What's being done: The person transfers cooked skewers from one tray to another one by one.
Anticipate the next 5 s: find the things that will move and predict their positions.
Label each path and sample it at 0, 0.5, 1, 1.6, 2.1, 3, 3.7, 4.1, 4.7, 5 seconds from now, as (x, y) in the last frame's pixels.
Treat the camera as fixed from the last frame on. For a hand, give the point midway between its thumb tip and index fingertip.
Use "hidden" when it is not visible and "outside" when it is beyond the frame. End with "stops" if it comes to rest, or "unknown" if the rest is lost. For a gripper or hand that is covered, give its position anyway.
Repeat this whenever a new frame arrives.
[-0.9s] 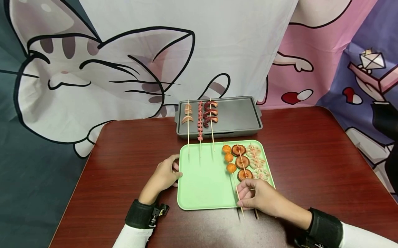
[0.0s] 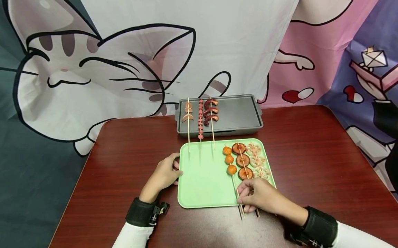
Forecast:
left hand: (178, 163) (178, 163) (178, 163) (178, 163) (177, 163) (177, 163) (178, 163) (177, 163) (176, 151) (175, 145)
right hand: (232, 199) (231, 198) (235, 188) (244, 159) (255, 150) (262, 161) stops

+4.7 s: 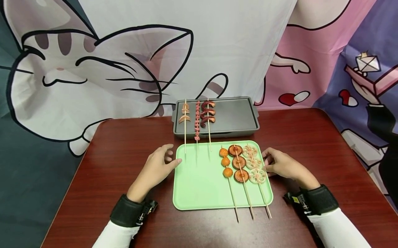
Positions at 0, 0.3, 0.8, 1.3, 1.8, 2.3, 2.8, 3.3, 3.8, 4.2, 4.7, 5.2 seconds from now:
octopus tentacle skewer: (208, 120) (208, 120) (208, 120) (208, 120) (208, 120) (209, 120) (210, 119) (210, 119) (211, 120) (211, 121) (211, 129) (209, 135)
left hand: (172, 152) (171, 146) (175, 135) (193, 133) (204, 134) (207, 137) (211, 140) (210, 139) (209, 139) (209, 142) (208, 153) (206, 162)

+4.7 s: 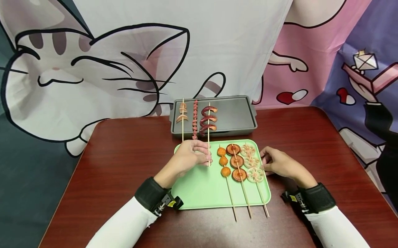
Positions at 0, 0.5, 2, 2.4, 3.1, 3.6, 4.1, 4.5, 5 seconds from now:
octopus tentacle skewer: (208, 128) (206, 134) (208, 164) (208, 169) (209, 173) stops
left hand: (206, 152) (204, 161) (205, 196) (204, 201) (208, 204) (210, 203) (209, 202) (200, 187) (191, 172)

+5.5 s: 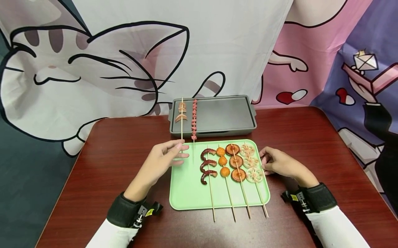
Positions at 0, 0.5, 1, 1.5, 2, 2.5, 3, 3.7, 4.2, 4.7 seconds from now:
red meat cube skewer: (194, 127) (194, 127) (194, 127) (194, 127) (195, 126) (195, 125) (194, 122) (194, 126) (196, 137) (196, 144)
left hand: (179, 143) (182, 140) (188, 144) (188, 146) (191, 146) (192, 144) (191, 146) (191, 158) (193, 172) (192, 183)

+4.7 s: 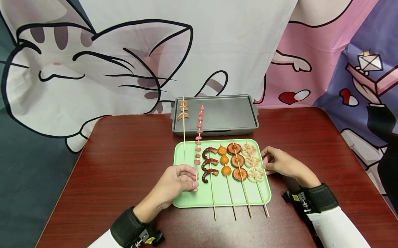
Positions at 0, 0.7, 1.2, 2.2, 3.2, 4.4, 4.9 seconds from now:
red meat cube skewer: (198, 143) (193, 160) (193, 170) (196, 177) (197, 180) stops
left hand: (193, 181) (189, 198) (188, 206) (191, 209) (192, 207) (169, 135) (173, 135)

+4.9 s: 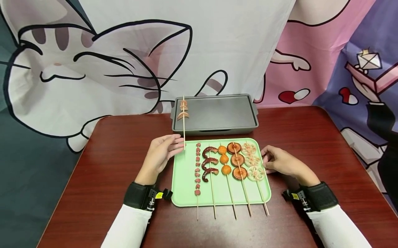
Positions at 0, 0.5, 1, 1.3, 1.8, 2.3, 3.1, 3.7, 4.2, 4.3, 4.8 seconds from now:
shrimp skewer: (184, 117) (184, 117) (184, 117) (184, 118) (184, 121) (184, 127) (185, 141) (181, 156) (183, 167) (184, 169) (181, 172)
left hand: (173, 135) (178, 133) (179, 134) (180, 135) (180, 142) (180, 151) (180, 169) (178, 187) (177, 199) stops

